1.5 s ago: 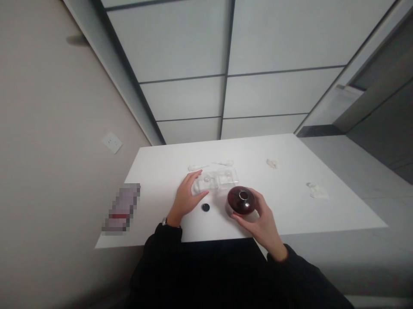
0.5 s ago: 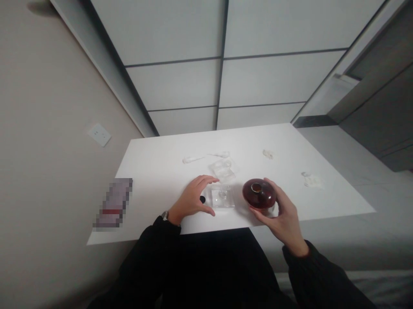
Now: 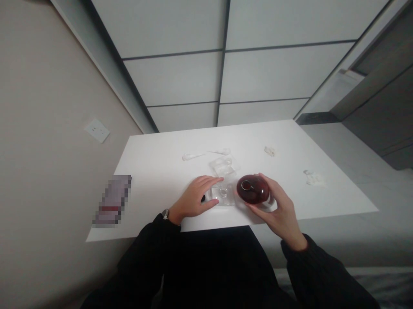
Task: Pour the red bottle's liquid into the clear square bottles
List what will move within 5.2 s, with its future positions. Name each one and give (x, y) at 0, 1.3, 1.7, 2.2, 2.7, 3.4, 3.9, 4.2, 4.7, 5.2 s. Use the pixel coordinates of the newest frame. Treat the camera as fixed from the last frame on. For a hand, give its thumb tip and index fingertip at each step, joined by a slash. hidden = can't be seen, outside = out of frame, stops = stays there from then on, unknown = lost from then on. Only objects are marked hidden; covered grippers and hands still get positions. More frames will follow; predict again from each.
red bottle: (254, 191) (249, 189) (248, 189) (247, 188) (246, 187) stops
left hand: (220, 201)/(225, 180) (191, 169)/(185, 186) (192, 171)/(183, 186) stops
right hand: (247, 200)/(257, 174) (245, 198)/(253, 173) (246, 197)/(252, 173) (245, 195)/(250, 173) (246, 193)/(248, 172) (249, 190)/(246, 172) (249, 189)/(244, 172) stops

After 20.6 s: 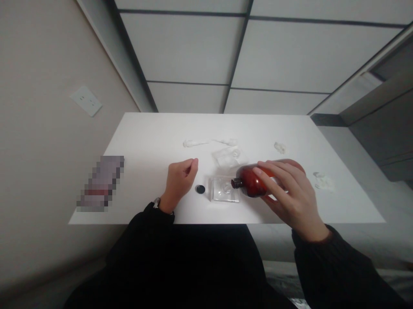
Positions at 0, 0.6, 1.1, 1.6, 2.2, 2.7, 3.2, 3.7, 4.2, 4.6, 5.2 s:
red bottle: (267, 179) (267, 179) (268, 178) (268, 179) (268, 178) (269, 177) (269, 177) (269, 178) (279, 179) (296, 184) (296, 188)
clear square bottle: (224, 190) (224, 190) (224, 190) (224, 190) (224, 190) (224, 190) (224, 190) (224, 190) (224, 190) (227, 191) (218, 176)
right hand: (260, 183)/(255, 169) (261, 182)/(255, 167) (261, 182)/(256, 167) (262, 182)/(255, 167) (262, 182)/(256, 168) (263, 181)/(256, 167) (264, 181)/(256, 167) (262, 182)/(256, 167) (260, 188)/(294, 160) (277, 187)/(315, 170) (278, 188)/(316, 174)

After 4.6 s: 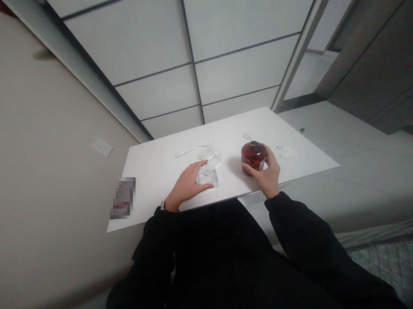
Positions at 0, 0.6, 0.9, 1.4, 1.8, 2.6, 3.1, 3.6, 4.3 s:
red bottle: (254, 158) (256, 161) (255, 160) (255, 161) (256, 162) (256, 161) (266, 160) (262, 155) (251, 156)
clear square bottle: (207, 176) (195, 167) (188, 163) stops
clear square bottle: (210, 155) (210, 155) (210, 155) (210, 155) (211, 158) (213, 164) stops
left hand: (213, 184)/(208, 163) (201, 173)/(194, 150) (193, 166)/(188, 147) (197, 170)/(191, 150) (213, 162)/(210, 146) (172, 167)/(172, 166) (173, 167)/(172, 165) (173, 167)/(172, 165) (191, 174)/(180, 161)
right hand: (243, 164)/(262, 145) (244, 165)/(264, 147) (244, 164)/(264, 147) (244, 164)/(264, 148) (244, 165)/(264, 149) (240, 167)/(265, 151) (246, 162)/(273, 151) (246, 160)/(269, 144) (238, 166)/(252, 148)

